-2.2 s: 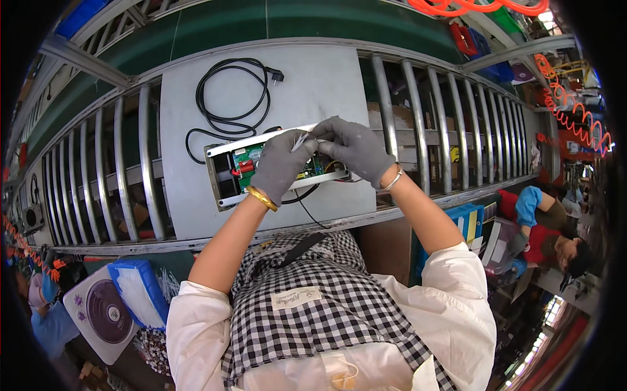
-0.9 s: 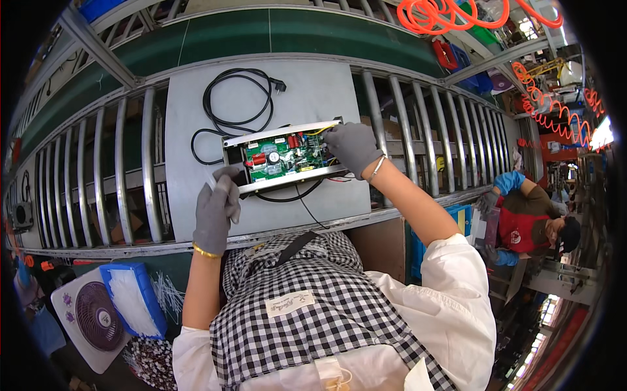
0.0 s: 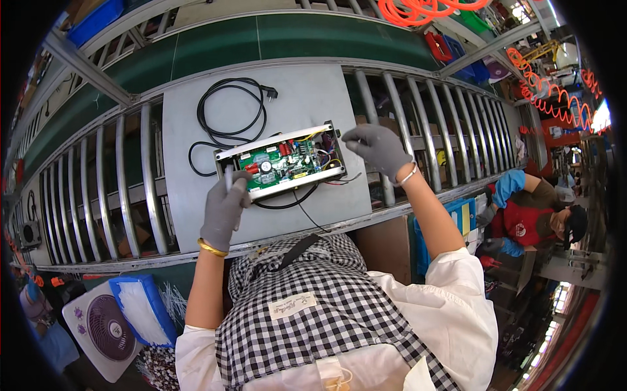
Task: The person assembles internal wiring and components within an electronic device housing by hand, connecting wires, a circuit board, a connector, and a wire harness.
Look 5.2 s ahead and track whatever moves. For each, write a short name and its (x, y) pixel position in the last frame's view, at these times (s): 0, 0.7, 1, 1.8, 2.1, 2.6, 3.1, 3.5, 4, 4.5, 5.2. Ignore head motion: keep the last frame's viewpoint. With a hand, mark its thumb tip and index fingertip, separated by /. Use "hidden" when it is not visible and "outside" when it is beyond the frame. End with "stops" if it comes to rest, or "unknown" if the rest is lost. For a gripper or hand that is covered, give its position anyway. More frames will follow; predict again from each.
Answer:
bunch of white cable ties: (229, 178) (314, 142) (314, 142) (319, 146) (324, 153) (322, 150) (321, 147) (320, 149) (317, 141) (318, 166) (308, 143)
left hand: (243, 179)/(252, 179) (319, 146)/(308, 140) (318, 146)/(307, 140) (329, 151)/(316, 155) (335, 161)/(325, 155) (326, 164)/(310, 158) (328, 166)/(318, 165) (329, 165)/(315, 160) (327, 156)/(319, 157) (325, 167)/(312, 166) (318, 147)/(312, 148)
right hand: (352, 142)/(349, 137) (331, 200)/(325, 197) (329, 186)/(323, 194) (323, 182)/(329, 191) (327, 185)/(323, 191) (319, 174)/(318, 187) (319, 174)/(319, 185) (318, 175)/(319, 182) (321, 174)/(320, 178) (351, 172)/(351, 163) (331, 151)/(330, 143)

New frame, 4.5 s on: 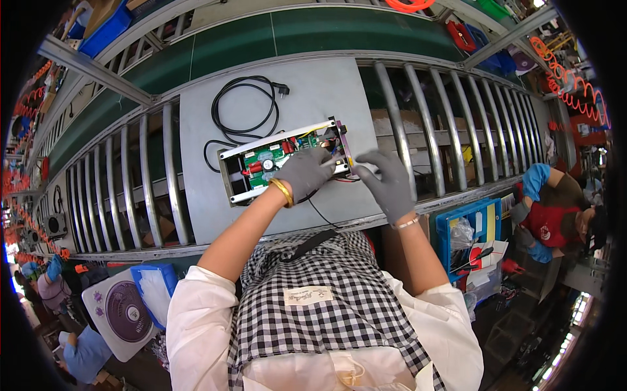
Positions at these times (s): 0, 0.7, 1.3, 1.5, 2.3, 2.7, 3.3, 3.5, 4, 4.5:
bunch of white cable ties: (331, 161) (319, 138) (318, 139) (314, 136) (318, 144) (314, 143) (320, 139) (300, 132) (238, 170) (248, 166)
left hand: (337, 163)/(326, 161) (328, 142)/(325, 143) (322, 142)/(316, 137) (320, 138)/(317, 135) (313, 149)/(315, 136) (318, 146)/(314, 136) (325, 142)/(322, 136) (309, 131)/(310, 125) (238, 168)/(234, 148) (245, 169)/(240, 147)
right hand: (362, 168)/(363, 158) (344, 147)/(343, 138) (340, 146)/(339, 138) (334, 146)/(336, 140) (350, 129)/(351, 124) (337, 136)/(338, 129) (332, 142)/(332, 137) (331, 139)/(334, 133) stops

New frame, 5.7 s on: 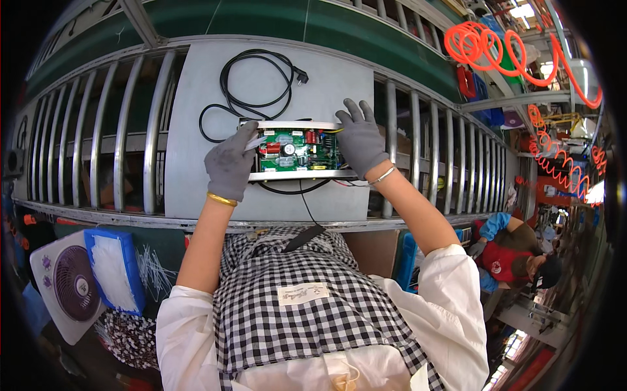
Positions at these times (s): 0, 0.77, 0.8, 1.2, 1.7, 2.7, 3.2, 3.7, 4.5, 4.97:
bunch of white cable ties: (256, 144) (345, 173) (345, 172) (340, 150) (342, 153) (344, 143) (335, 178) (307, 142) (304, 140) (313, 128)
left hand: (250, 146)/(255, 123) (336, 169)/(345, 155) (340, 170)/(348, 156) (347, 154)/(339, 146) (338, 157)/(329, 150) (342, 159)/(334, 160) (349, 187)/(339, 194) (330, 152)/(329, 168) (321, 144)/(316, 157) (331, 138)/(326, 148)
right hand: (348, 139)/(348, 136) (372, 166)/(371, 161) (372, 167)/(371, 163) (358, 198)/(356, 195) (326, 171)/(323, 170) (323, 172)/(327, 179) (355, 194)/(347, 190) (354, 156)/(353, 149) (348, 150)/(350, 144) (353, 145)/(354, 141)

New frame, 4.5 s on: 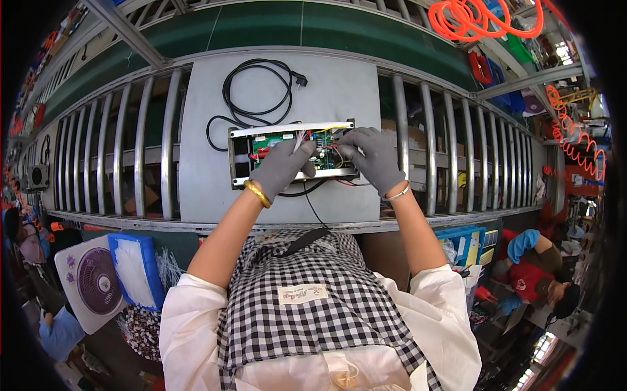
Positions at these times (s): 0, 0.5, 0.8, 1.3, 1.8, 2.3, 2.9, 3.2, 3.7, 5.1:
bunch of white cable ties: (299, 143) (308, 130) (311, 131) (283, 109) (337, 114) (338, 115) (335, 111) hidden hidden hidden
left hand: (315, 145)/(314, 159) (326, 138)/(323, 149) (331, 135)/(329, 144) (297, 109)/(301, 112) (333, 130)/(337, 123) (338, 132)/(340, 124) (335, 128)/(335, 120) (327, 129)/(325, 120) (325, 125)/(324, 119) (331, 101)/(329, 103)
right hand: (344, 148)/(346, 143) (349, 143)/(350, 139) (342, 143)/(345, 138) (349, 136)/(350, 133) (345, 136)/(345, 130) (344, 133)/(346, 118) (347, 131)/(347, 119) (343, 130)/(344, 120) (345, 132)/(342, 121) (367, 135)/(368, 124)

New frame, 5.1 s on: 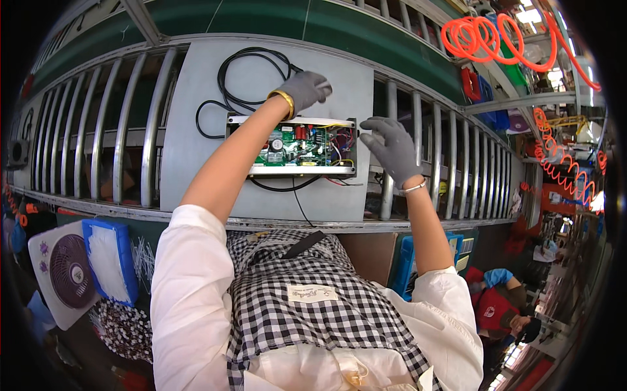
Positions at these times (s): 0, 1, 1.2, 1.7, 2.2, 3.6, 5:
bunch of white cable ties: hidden (320, 126) (330, 139) (335, 147) (337, 150) (319, 120) (327, 155)
left hand: (332, 99)/(328, 100) (329, 132)/(332, 124) (329, 142)/(338, 128) (334, 153)/(336, 138) (337, 156)/(331, 143) (336, 95)/(351, 90) (337, 159)/(322, 171)
right hand: (366, 136)/(368, 125) (353, 145)/(351, 134) (354, 145)/(349, 134) (350, 154)/(350, 139) (347, 150)/(348, 139) (344, 153)/(338, 161) (352, 119)/(356, 124)

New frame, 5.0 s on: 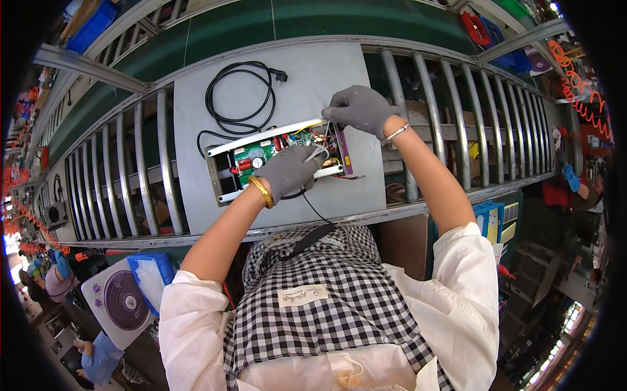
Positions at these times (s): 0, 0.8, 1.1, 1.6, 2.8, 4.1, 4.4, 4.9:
bunch of white cable ties: (315, 154) (321, 147) (325, 144) (329, 138) (299, 126) (322, 140) (321, 139) (308, 125)
single white cable tie: (327, 128) (326, 125) (331, 114) (335, 122) (327, 131) hidden hidden hidden
left hand: (323, 157)/(315, 171) (327, 158)/(317, 174) (330, 156)/(320, 165) (333, 155)/(326, 154) (316, 126)/(314, 133) (328, 145)/(312, 150) (329, 142)/(311, 150) (322, 136)/(328, 140)
right hand: (329, 110)/(341, 113) (330, 110)/(336, 109) (339, 95)/(348, 101) (338, 106)/(347, 108) (335, 108)/(341, 115) (341, 131)/(346, 136) (345, 128)/(344, 127) (347, 128)/(345, 125)

